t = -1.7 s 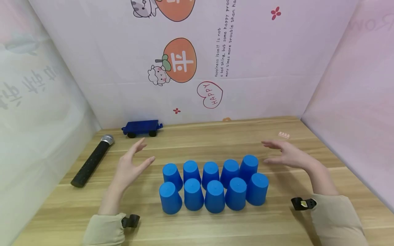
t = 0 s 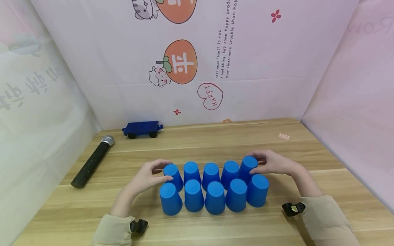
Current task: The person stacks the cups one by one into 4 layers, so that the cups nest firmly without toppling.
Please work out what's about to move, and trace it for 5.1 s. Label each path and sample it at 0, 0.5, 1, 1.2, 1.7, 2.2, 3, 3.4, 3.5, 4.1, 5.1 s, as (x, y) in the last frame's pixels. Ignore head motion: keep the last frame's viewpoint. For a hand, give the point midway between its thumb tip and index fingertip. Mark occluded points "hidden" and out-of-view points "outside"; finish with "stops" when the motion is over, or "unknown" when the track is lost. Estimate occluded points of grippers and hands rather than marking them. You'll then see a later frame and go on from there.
blue plastic cup: (248, 169) (248, 167) (248, 153) (245, 149) (231, 148) (221, 151) stops
blue plastic cup: (173, 176) (174, 176) (174, 177) (174, 176) (174, 177) (174, 177) (174, 177) (174, 177) (174, 177) (174, 177) (172, 163)
right hand: (251, 166) (252, 160) (254, 144) (251, 140) (234, 142) (223, 145) (222, 144) (234, 143) (235, 145) (242, 162) (235, 168)

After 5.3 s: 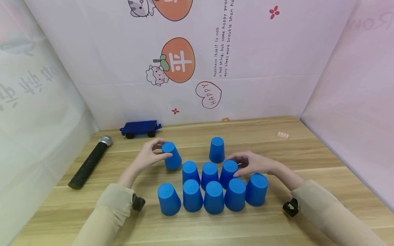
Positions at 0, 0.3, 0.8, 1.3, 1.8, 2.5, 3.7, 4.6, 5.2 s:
blue plastic cup: (172, 156) (179, 151) (195, 151) (199, 151) stops
blue plastic cup: (229, 173) (229, 172) (228, 173) (229, 173) (229, 173) (229, 173) hidden (239, 163) (237, 150)
left hand: (174, 149) (183, 144) (199, 143) (204, 144) (206, 145) (188, 141) (195, 169) stops

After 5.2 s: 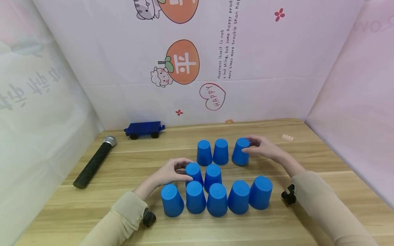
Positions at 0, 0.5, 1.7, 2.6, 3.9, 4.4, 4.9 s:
blue plastic cup: (194, 174) (194, 174) (193, 174) (178, 160) (186, 154) stops
left hand: (198, 171) (198, 171) (197, 170) (181, 153) (190, 147) stops
right hand: (246, 144) (241, 145) (251, 141) (270, 174) (265, 185) stops

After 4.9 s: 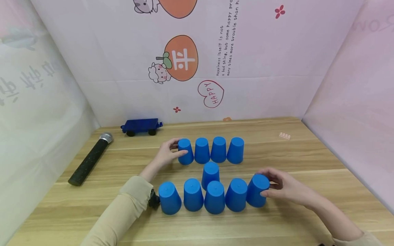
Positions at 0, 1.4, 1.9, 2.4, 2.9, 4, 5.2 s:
blue plastic cup: (258, 190) (250, 140) (231, 129) (230, 131) stops
blue plastic cup: (170, 198) (170, 198) (170, 198) (170, 197) (170, 198) (166, 194) (180, 134)
left hand: (189, 145) (163, 171) (169, 184) (173, 188) (174, 189) (169, 182) (183, 124)
right hand: (263, 183) (257, 132) (237, 120) (235, 123) (233, 123) (249, 125) (244, 185)

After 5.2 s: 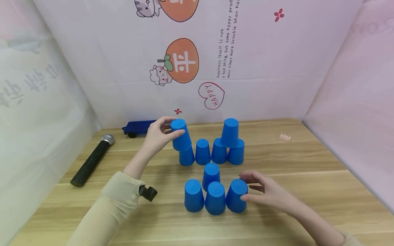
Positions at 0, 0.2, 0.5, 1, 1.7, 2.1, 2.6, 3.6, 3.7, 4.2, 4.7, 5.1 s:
blue plastic cup: (181, 135) (185, 132) (190, 133) (192, 134) stops
blue plastic cup: (236, 195) (236, 195) (236, 196) (236, 196) (237, 195) (237, 195) (238, 194) (259, 127) (254, 120) (226, 108) (214, 113) (213, 125)
left hand: (184, 125) (188, 123) (194, 123) (197, 125) (198, 125) (197, 125) (190, 128) (187, 172) (189, 175) (198, 183) (200, 185) (200, 186)
right hand: (244, 186) (243, 186) (243, 186) (241, 187) (241, 187) (241, 187) (243, 184) (270, 118) (264, 110) (232, 98) (219, 103) (215, 115)

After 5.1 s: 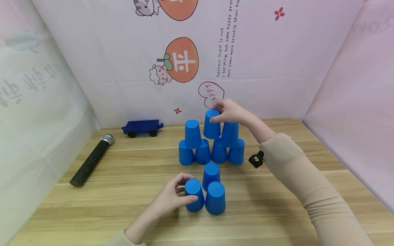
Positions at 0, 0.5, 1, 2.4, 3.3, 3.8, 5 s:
blue plastic cup: (212, 124) (211, 132) stops
blue plastic cup: (194, 195) hidden hidden (188, 193) (178, 156) (184, 120) (201, 111)
right hand: (215, 114) (213, 123) (213, 124) (228, 125) (233, 186) (222, 193) (218, 194)

